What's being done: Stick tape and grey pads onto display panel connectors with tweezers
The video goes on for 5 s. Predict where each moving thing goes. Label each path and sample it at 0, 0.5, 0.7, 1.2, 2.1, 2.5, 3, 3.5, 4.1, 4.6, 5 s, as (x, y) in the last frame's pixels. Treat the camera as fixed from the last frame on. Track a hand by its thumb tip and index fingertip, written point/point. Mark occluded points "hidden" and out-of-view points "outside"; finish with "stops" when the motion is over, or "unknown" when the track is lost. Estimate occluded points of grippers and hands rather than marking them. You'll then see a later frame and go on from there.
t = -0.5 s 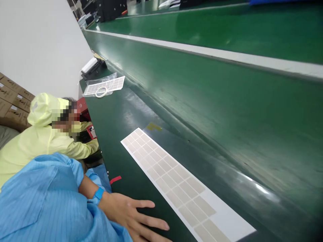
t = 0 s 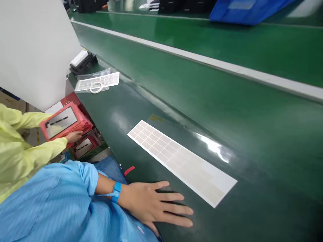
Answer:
black tweezers: hidden outside outside outside outside (226, 215) (195, 108) (192, 111) (191, 107) outside outside
small yellow tape piece: hidden hidden hidden hidden hidden hidden hidden (167, 115) (166, 112) outside outside
left hand: (163, 238)/(189, 224) (167, 215)/(197, 204) (175, 211)/(209, 206) outside (192, 236)/(195, 230) (181, 184)/(181, 180) (158, 121)/(163, 116) (158, 121)/(164, 113) (158, 120)/(164, 111) (169, 141)/(182, 134) (221, 232)/(240, 238)

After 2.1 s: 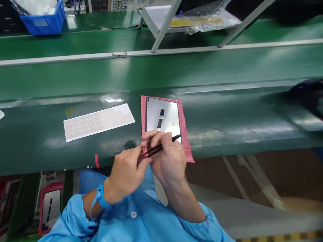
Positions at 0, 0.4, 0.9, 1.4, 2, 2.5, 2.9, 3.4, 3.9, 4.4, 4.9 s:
black tweezers: (160, 147) (139, 130) (84, 98) (86, 101) (83, 99) (187, 117) (182, 127) (183, 127) (183, 127) (183, 127) (189, 128)
small yellow tape piece: hidden hidden hidden (79, 114) (76, 113) (168, 129) (162, 137) stops
left hand: (149, 157)/(147, 153) (120, 140)/(119, 138) (77, 122)/(78, 116) (79, 122)/(76, 115) (79, 121)/(75, 114) (93, 126)/(92, 115) (150, 139)/(153, 133) (151, 141)/(155, 134) (151, 141)/(155, 134) (150, 141)/(160, 135) (152, 142)/(160, 135)
right hand: (169, 131)/(155, 148) (130, 128)/(130, 129) (81, 100)/(82, 99) (81, 103)/(84, 101) (80, 100)/(82, 100) (178, 114)/(184, 116) (176, 125)/(181, 126) (176, 125)/(181, 125) (175, 124)/(181, 127) (174, 125)/(181, 126) (180, 124)/(187, 127)

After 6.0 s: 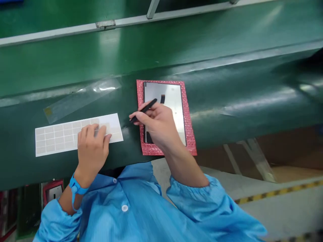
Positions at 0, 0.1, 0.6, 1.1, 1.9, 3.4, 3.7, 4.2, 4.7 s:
black tweezers: (144, 110) (131, 114) (131, 112) (126, 113) (182, 118) (183, 119) (183, 119) (184, 119) (194, 121)
small grey adhesive pad: (116, 130) (116, 130) (116, 130) (115, 131) (163, 133) (161, 132) (161, 132) (160, 133) hidden
left hand: (108, 135)/(105, 128) (112, 136)/(109, 124) (114, 136)/(112, 123) (115, 136)/(111, 122) (150, 137)/(152, 130) (149, 139)/(154, 133) (155, 141)/(158, 132) (155, 140)/(156, 132) (158, 147)/(159, 131)
right hand: (132, 113)/(139, 110) (124, 114)/(130, 111) (123, 114)/(129, 110) (118, 115)/(124, 111) (171, 115)/(179, 116) (173, 117)/(180, 117) (174, 117)/(180, 117) (176, 117)/(183, 117) (188, 116)/(193, 117)

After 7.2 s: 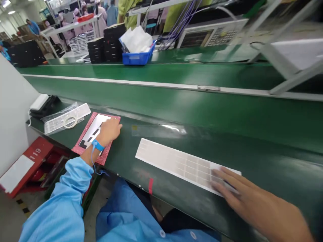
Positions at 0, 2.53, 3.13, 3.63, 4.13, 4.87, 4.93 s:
display panel on pink bubble wrap: (96, 136) (88, 133) stops
black tweezers: (227, 184) outside (194, 124) (207, 116) (245, 114) (224, 128) (216, 128)
long sheet of yellow tape: hidden outside (156, 133) (166, 135) (187, 127) (190, 129) (190, 129)
left hand: (117, 127)/(113, 125) (157, 130)/(158, 129) (141, 129)/(138, 128) (145, 123)/(141, 126) (161, 118)/(160, 119) (179, 136)/(180, 133) (185, 139)/(185, 136)
right hand: (211, 179)/(205, 170) outside (177, 127)/(174, 121) (199, 119)/(205, 119) (227, 119)/(232, 122) (230, 111)/(210, 130) (232, 110)/(207, 129)

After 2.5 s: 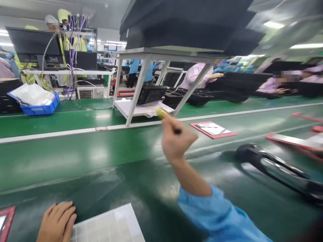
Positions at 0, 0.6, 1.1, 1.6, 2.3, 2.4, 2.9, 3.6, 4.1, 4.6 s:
black tweezers: (176, 129) (105, 185) (115, 163) (128, 163) (116, 207) (109, 215) (95, 206) (99, 190) (99, 189) (98, 186)
long sheet of yellow tape: (161, 113) (74, 224) (93, 201) (104, 186) (107, 188) stops
left hand: (74, 217)/(77, 211) (47, 241)/(48, 230) (64, 203)/(62, 207) (82, 183)/(82, 183) (96, 215)/(97, 205) (100, 222)/(101, 211) (95, 223)/(94, 223) (89, 216)/(89, 201) (91, 216)/(90, 198) (91, 216)/(90, 198)
right hand: (157, 134)/(152, 125) (94, 197)/(90, 187) (112, 167)/(115, 166) (122, 170)/(125, 171) (110, 191)/(110, 206) (108, 196)/(106, 211) (95, 189)/(93, 202) (91, 192)/(98, 189) (92, 190)/(97, 189) (91, 187)/(96, 186)

